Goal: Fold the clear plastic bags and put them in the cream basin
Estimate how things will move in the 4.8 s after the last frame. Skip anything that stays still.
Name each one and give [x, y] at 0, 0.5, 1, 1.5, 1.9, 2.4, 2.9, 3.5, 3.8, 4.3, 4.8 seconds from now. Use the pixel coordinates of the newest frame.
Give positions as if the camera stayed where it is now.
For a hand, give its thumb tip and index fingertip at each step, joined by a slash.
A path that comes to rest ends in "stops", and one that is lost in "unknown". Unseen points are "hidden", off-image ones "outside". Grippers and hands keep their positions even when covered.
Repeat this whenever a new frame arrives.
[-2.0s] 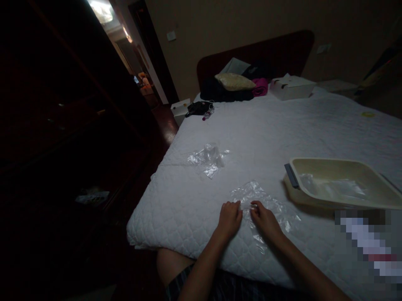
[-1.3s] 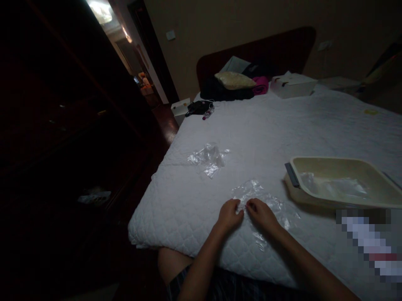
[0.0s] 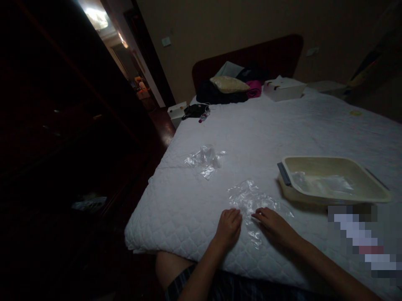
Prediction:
left hand: [239, 223]/[244, 216] [246, 225]/[245, 220] [247, 227]/[245, 222] [244, 226]/[246, 216] [244, 227]/[246, 218] [246, 226]/[250, 219] [254, 228]/[257, 226] [253, 234]/[252, 231] [253, 236]/[252, 234] [252, 237]/[249, 237] [248, 236]/[248, 234]
right hand: [261, 222]/[252, 216] [260, 230]/[249, 220] [253, 241]/[249, 225] [259, 225]/[252, 219] [254, 209]/[254, 200] [253, 208]/[256, 199] [272, 231]/[261, 226] [266, 238]/[257, 231] [260, 226]/[257, 221] [255, 215]/[257, 212] [275, 214]/[273, 210]

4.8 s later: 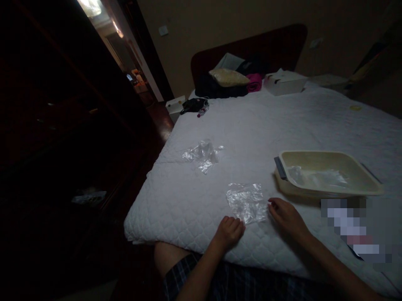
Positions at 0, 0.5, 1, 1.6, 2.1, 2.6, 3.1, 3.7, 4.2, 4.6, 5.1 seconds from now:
left hand: [243, 228]/[243, 225] [253, 227]/[254, 223] [252, 229]/[254, 225] [252, 230]/[256, 224] [260, 230]/[261, 221] [262, 232]/[264, 230] [240, 216]/[242, 212] [232, 191]/[231, 190] stops
right hand: [270, 207]/[268, 203] [272, 226]/[260, 222] [259, 213]/[258, 208] [259, 212]/[255, 206] [279, 219]/[272, 211] [266, 213]/[263, 208] [268, 204]/[267, 203] [262, 196]/[262, 195] [263, 196]/[262, 195] [264, 197]/[263, 198] [263, 195]/[263, 194]

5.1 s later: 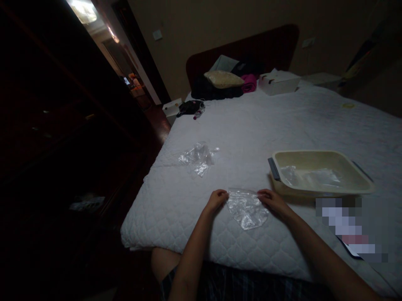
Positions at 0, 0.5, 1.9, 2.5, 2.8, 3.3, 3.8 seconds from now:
clear plastic bag: [247, 209] [248, 211] [246, 213] [247, 214] [246, 214] [246, 218] [246, 220]
left hand: [230, 194]/[228, 193] [231, 198]/[229, 196] [228, 201]/[225, 198] [226, 203]/[226, 201] [229, 202]/[226, 210] [232, 209]/[228, 208] [229, 218]/[233, 219]
right hand: [258, 197]/[258, 195] [257, 197]/[259, 198] [259, 203]/[258, 199] [264, 202]/[265, 206] [261, 208]/[264, 210] [260, 209]/[263, 209] [261, 218]/[257, 200]

